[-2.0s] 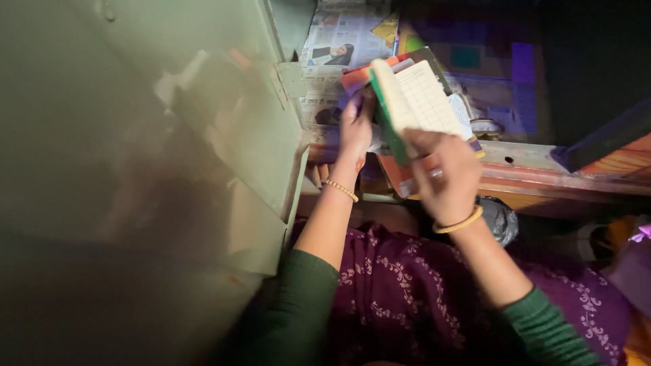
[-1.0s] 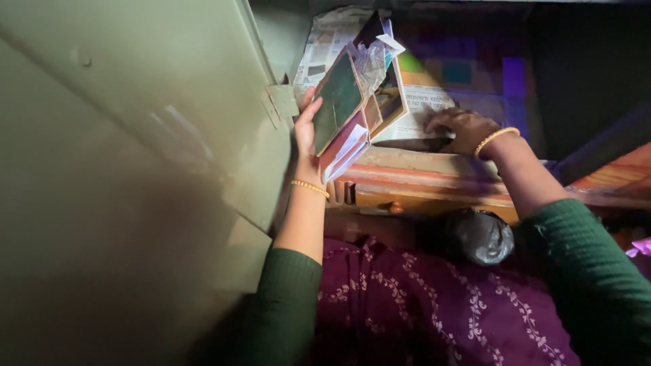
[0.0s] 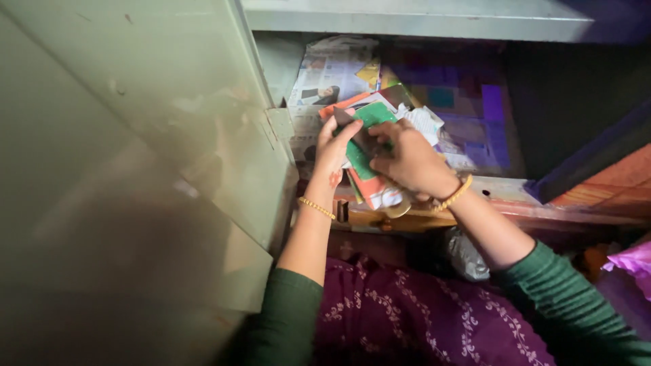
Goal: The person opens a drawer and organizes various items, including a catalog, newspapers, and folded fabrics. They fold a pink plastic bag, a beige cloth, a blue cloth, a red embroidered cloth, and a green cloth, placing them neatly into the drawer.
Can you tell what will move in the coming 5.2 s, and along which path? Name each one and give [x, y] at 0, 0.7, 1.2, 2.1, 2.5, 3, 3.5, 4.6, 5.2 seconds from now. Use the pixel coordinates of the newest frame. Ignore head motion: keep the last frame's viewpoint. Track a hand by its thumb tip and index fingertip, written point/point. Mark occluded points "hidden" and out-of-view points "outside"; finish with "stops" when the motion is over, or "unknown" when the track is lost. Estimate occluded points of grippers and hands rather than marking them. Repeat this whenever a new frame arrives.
stack of booklets and papers with green notebook: [374, 137] [346, 125] [347, 124] [355, 128] [351, 121] [364, 145] stops
brass-handled scissors: [368, 163] [321, 176] [324, 169] [335, 171] [334, 165] [344, 173] [344, 164] stops
tan Meenaxi fashion catalog bundle: [446, 91] [446, 91] [446, 91] [451, 86] [443, 83] [437, 86] [431, 77] [430, 88] [409, 81]
left hand: [358, 124]/[355, 112] [306, 124]/[312, 104] [306, 122]/[311, 103] [321, 115]/[314, 106] [313, 113]/[306, 103] [334, 129]/[326, 121] [335, 126]/[321, 118] stops
right hand: [375, 159]/[372, 129] [393, 171]/[383, 157] [393, 149]/[386, 135] [469, 125]/[458, 118] [425, 169]/[411, 167] [427, 110]/[439, 119] [410, 98]/[416, 105] [361, 89]/[399, 68] [380, 38]/[386, 20]

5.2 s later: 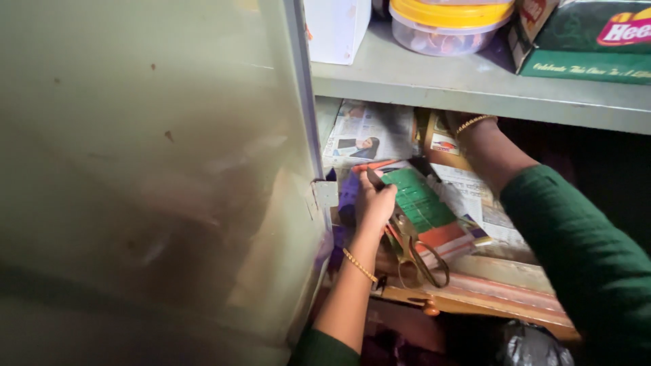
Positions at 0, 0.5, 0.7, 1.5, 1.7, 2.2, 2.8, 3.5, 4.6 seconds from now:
tan Meenaxi fashion catalog bundle: [473, 142] [492, 143] [492, 142] [491, 148] [492, 149] [490, 141] [486, 145] [492, 148] [487, 141]
right hand: [441, 95]/[448, 77] [494, 103]/[501, 92] [492, 113]/[495, 99] [501, 189]/[518, 150] [502, 190]/[507, 175] [496, 168]/[490, 153] [528, 83]/[537, 63] [484, 183]/[480, 145] [518, 118]/[518, 106]

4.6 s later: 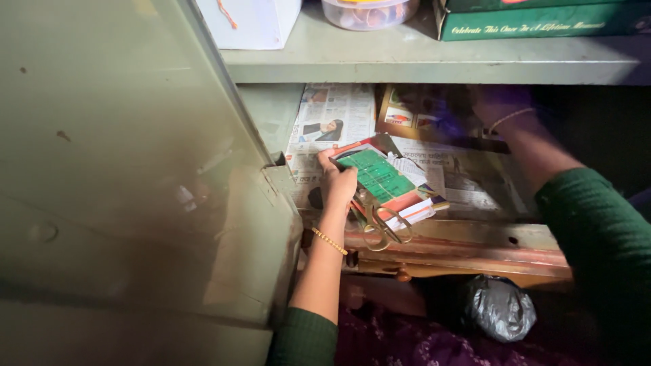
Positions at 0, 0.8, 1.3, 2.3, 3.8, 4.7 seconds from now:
stack of booklets and papers with green notebook: [379, 179] [372, 176] [371, 176] [377, 175] [346, 176] hidden
tan Meenaxi fashion catalog bundle: [442, 112] [448, 110] [447, 111] [451, 109] [440, 230] [430, 248]
left hand: [351, 168]/[332, 152] [342, 165]/[322, 148] [343, 164]/[307, 151] [352, 163]/[328, 151] [387, 259]/[355, 215] [360, 195]/[361, 198]
right hand: [470, 87]/[469, 75] [467, 132]/[464, 127] [453, 148]/[458, 126] [471, 123]/[459, 110] [490, 264]/[479, 224] [478, 249]/[487, 224]

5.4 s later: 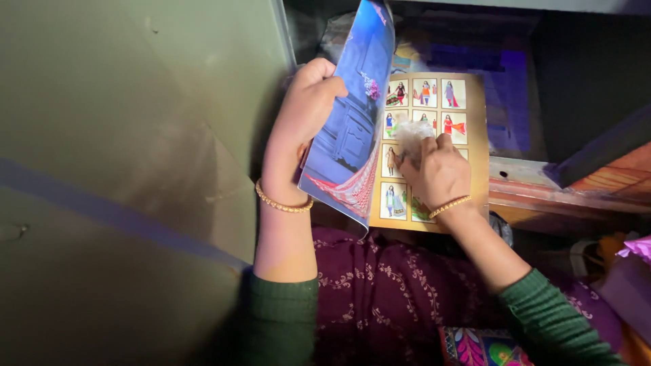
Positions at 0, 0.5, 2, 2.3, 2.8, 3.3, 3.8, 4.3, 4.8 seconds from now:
tan Meenaxi fashion catalog bundle: [407, 147] [406, 147] [414, 145] [408, 139] [424, 139] [434, 143] [456, 171] [449, 160] [444, 138]
small clear plastic pouch: [414, 137] [455, 134] [502, 131] [461, 128] [473, 130] [416, 139] hidden hidden hidden
left hand: [343, 86]/[342, 88] [340, 90]/[341, 90] [335, 83]/[332, 75] [336, 80]/[334, 77] [311, 83]/[313, 76] [332, 79]/[336, 78] [460, 154]/[449, 156] [396, 148]/[385, 140] [512, 208]/[442, 137]
right hand: [403, 158]/[426, 148] [460, 149]/[457, 144] [519, 147]/[514, 142] [485, 134]/[482, 133] [506, 137]/[507, 128] [528, 143]/[521, 125] [524, 146]/[508, 147] [517, 168]/[527, 162] [511, 160]/[475, 151]

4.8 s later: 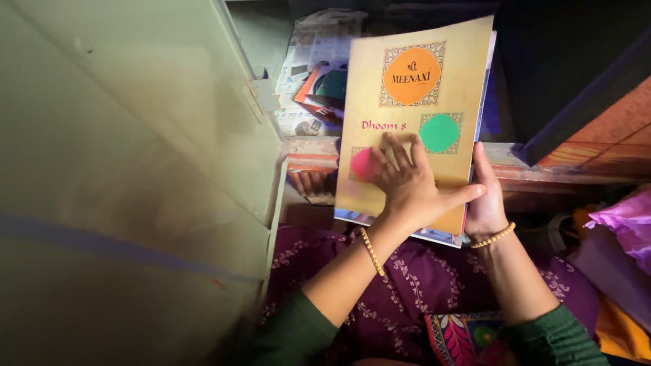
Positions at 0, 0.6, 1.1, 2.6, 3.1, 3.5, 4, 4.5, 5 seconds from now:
tan Meenaxi fashion catalog bundle: [412, 132] [401, 145] [419, 158] [420, 171] [424, 161] [399, 164] [409, 107] [385, 93] [365, 112]
left hand: [483, 193]/[410, 131] [445, 180]/[407, 141] [322, 119]/[326, 117] [362, 142]/[365, 143] [413, 162]/[407, 141] [416, 152]/[412, 133] [342, 129]/[300, 127] [342, 114]/[328, 105] [318, 113]/[316, 99]
right hand: [477, 146]/[443, 141] [463, 158]/[454, 151] [488, 161]/[478, 161] [482, 155]/[488, 149] [488, 151]/[488, 144] [452, 169]/[448, 158] [443, 161]/[449, 137] [436, 152]/[434, 134] [476, 138]/[469, 123]

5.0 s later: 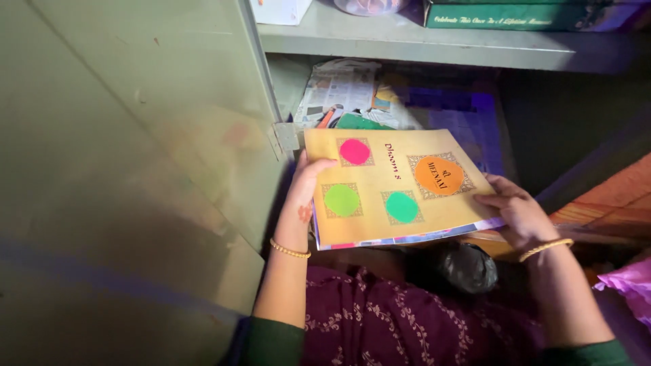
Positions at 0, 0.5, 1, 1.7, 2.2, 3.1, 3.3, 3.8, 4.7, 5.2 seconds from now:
stack of booklets and papers with green notebook: [354, 122] [354, 122] [354, 122] [354, 122] [354, 122] [354, 122] [354, 122] [352, 132] [383, 98] [393, 104]
brass-handled scissors: [359, 143] [359, 143] [359, 143] [359, 143] [359, 143] [359, 143] [359, 143] [363, 146] [440, 135] hidden
tan Meenaxi fashion catalog bundle: [397, 186] [442, 113] [400, 93] [394, 85] [394, 85] [412, 100] [420, 98] [466, 90] stops
small folded yellow packet: [384, 97] hidden hidden [346, 74] [356, 81] [344, 74] [344, 74] [344, 74] hidden hidden
left hand: [331, 161]/[329, 146] [338, 153]/[336, 142] [359, 161]/[356, 148] [355, 159]/[352, 143] [357, 167]/[357, 150] [358, 170]/[358, 157] [360, 171]/[359, 158] [333, 140]/[325, 142] [370, 107]/[352, 86] [382, 99]/[372, 79]
right hand: [483, 195]/[475, 179] [520, 130]/[521, 120] [395, 86]/[401, 68] [370, 69]/[370, 55] [375, 94]/[381, 75] [429, 143]/[428, 123] [438, 127]/[435, 122] [368, 165]/[377, 139] [410, 94]/[420, 69] [406, 95]/[432, 70]

